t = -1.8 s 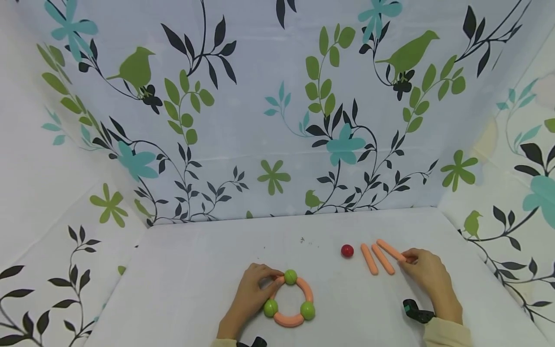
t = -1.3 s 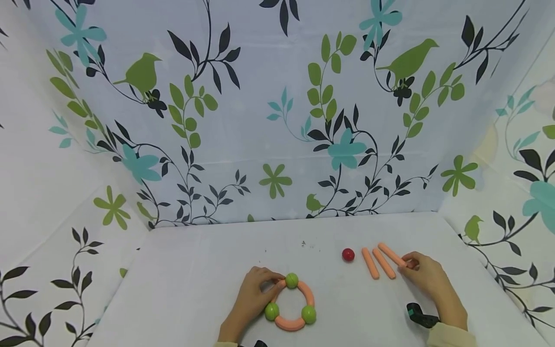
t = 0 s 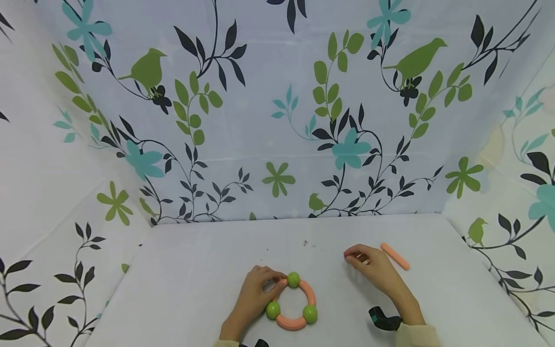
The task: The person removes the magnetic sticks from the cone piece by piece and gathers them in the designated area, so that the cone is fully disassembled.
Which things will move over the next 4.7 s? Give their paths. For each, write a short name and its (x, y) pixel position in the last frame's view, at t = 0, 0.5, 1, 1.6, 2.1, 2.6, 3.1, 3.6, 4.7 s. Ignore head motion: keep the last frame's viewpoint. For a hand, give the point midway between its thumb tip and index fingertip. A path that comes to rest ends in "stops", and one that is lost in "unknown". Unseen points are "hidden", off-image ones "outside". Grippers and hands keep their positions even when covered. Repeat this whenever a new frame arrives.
green magnetic ball: (293, 280) (293, 280) (293, 280) (294, 279) (296, 280) (297, 279) (299, 280) (302, 272) (332, 259)
right hand: (341, 256) (313, 270) (295, 276) (289, 278) (290, 280) (292, 280) (294, 279) (298, 271) (327, 259)

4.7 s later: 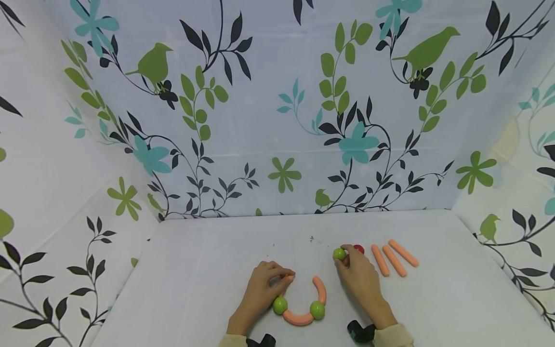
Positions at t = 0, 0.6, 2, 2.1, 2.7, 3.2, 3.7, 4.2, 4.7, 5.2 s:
curved orange magnetic stick: (321, 288) (321, 288) (317, 282) (317, 282) (318, 281) (324, 280) (328, 280) (336, 288) (347, 279) (396, 248)
left hand: (289, 275) (289, 275) (287, 279) (287, 289) (297, 319) (303, 317) (304, 316) (302, 317) (300, 320) (299, 321)
right hand: (333, 255) (336, 255) (312, 304) (312, 305) (313, 303) (315, 303) (323, 296) (327, 287) (339, 280) (389, 248)

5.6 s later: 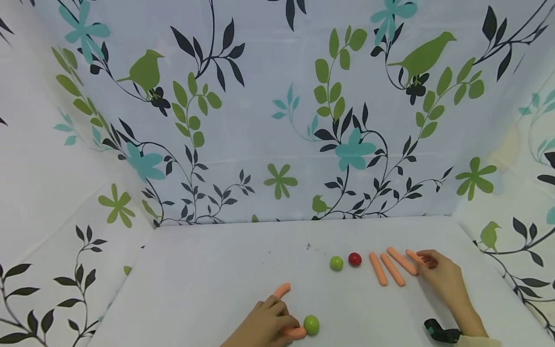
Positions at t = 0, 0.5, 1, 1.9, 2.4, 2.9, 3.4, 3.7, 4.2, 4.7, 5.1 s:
green magnetic ball: (311, 325) (311, 325) (311, 325) (311, 331) (311, 320) (316, 322) (314, 331) (305, 339) (302, 343) (296, 345) outside
curved orange magnetic stick: (281, 290) (281, 290) (281, 290) (286, 290) (279, 289) (290, 285) (299, 283) (301, 287) (304, 292) (303, 296) (305, 299)
curved orange magnetic stick: (295, 334) (295, 334) (295, 333) (294, 336) (296, 329) (300, 328) (298, 329) (291, 331) (286, 330) (282, 331) (282, 334)
left hand: (293, 332) (293, 333) (294, 334) (293, 334) (294, 326) (302, 326) (298, 329) (292, 329) (286, 309) stops
right hand: (412, 258) (410, 258) (410, 259) (387, 255) (358, 270) (330, 287) (307, 279) (302, 281) (299, 291) (295, 294) (292, 297)

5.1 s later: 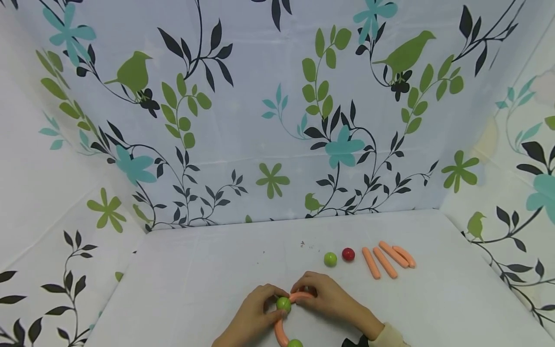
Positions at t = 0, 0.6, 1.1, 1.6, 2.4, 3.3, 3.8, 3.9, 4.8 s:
green magnetic ball: (295, 344) (297, 344) (299, 343) (302, 341) (304, 338) (305, 326) stops
green magnetic ball: (284, 305) (283, 307) (280, 306) (277, 306) (276, 305) (273, 301) stops
curved orange magnetic stick: (301, 296) (301, 293) (305, 288) (314, 280) (346, 249) (389, 238) (406, 238) (409, 241) (410, 248)
right hand: (287, 294) (289, 291) (296, 289) (305, 280) (340, 251) (383, 239) (401, 238) (404, 241) (407, 245)

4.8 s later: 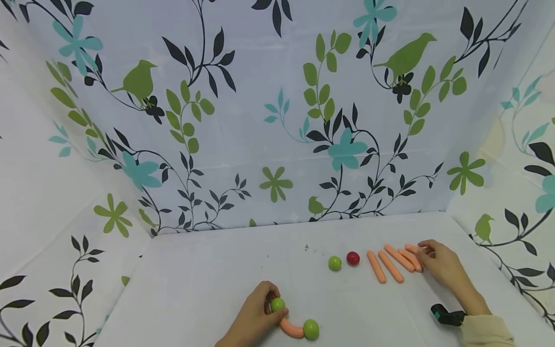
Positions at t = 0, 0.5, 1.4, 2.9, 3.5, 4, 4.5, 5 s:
green magnetic ball: (310, 329) (311, 329) (311, 329) (308, 331) (309, 339) (313, 334) (327, 311) (347, 289)
green magnetic ball: (277, 306) (278, 305) (278, 304) (284, 299) (290, 300) stops
left hand: (280, 302) (280, 302) (282, 303) (293, 329) (296, 333) (294, 335) (291, 335) (289, 339)
right hand: (413, 248) (413, 257) (365, 299) (305, 324) (302, 337) (307, 333) (320, 311) (340, 288)

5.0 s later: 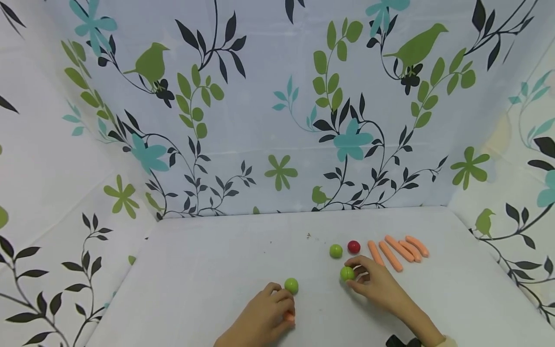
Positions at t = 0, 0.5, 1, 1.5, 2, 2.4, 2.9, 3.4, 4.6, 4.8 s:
green magnetic ball: (291, 285) (292, 286) (293, 287) (299, 290) (299, 291) (300, 291) (306, 296) (311, 299) (310, 307) (311, 307)
curved orange magnetic stick: (290, 316) (288, 317) (288, 317) (288, 318) (286, 315) (286, 315) (289, 316) (292, 317) (296, 326) (298, 328)
left hand: (289, 319) (287, 317) (288, 319) (287, 321) (288, 319) (288, 319) (289, 322) (292, 324) (299, 308) (300, 313)
right hand: (341, 274) (350, 269) (344, 268) (345, 266) (349, 261) (338, 269) (319, 289) (309, 298) (306, 305) (306, 306)

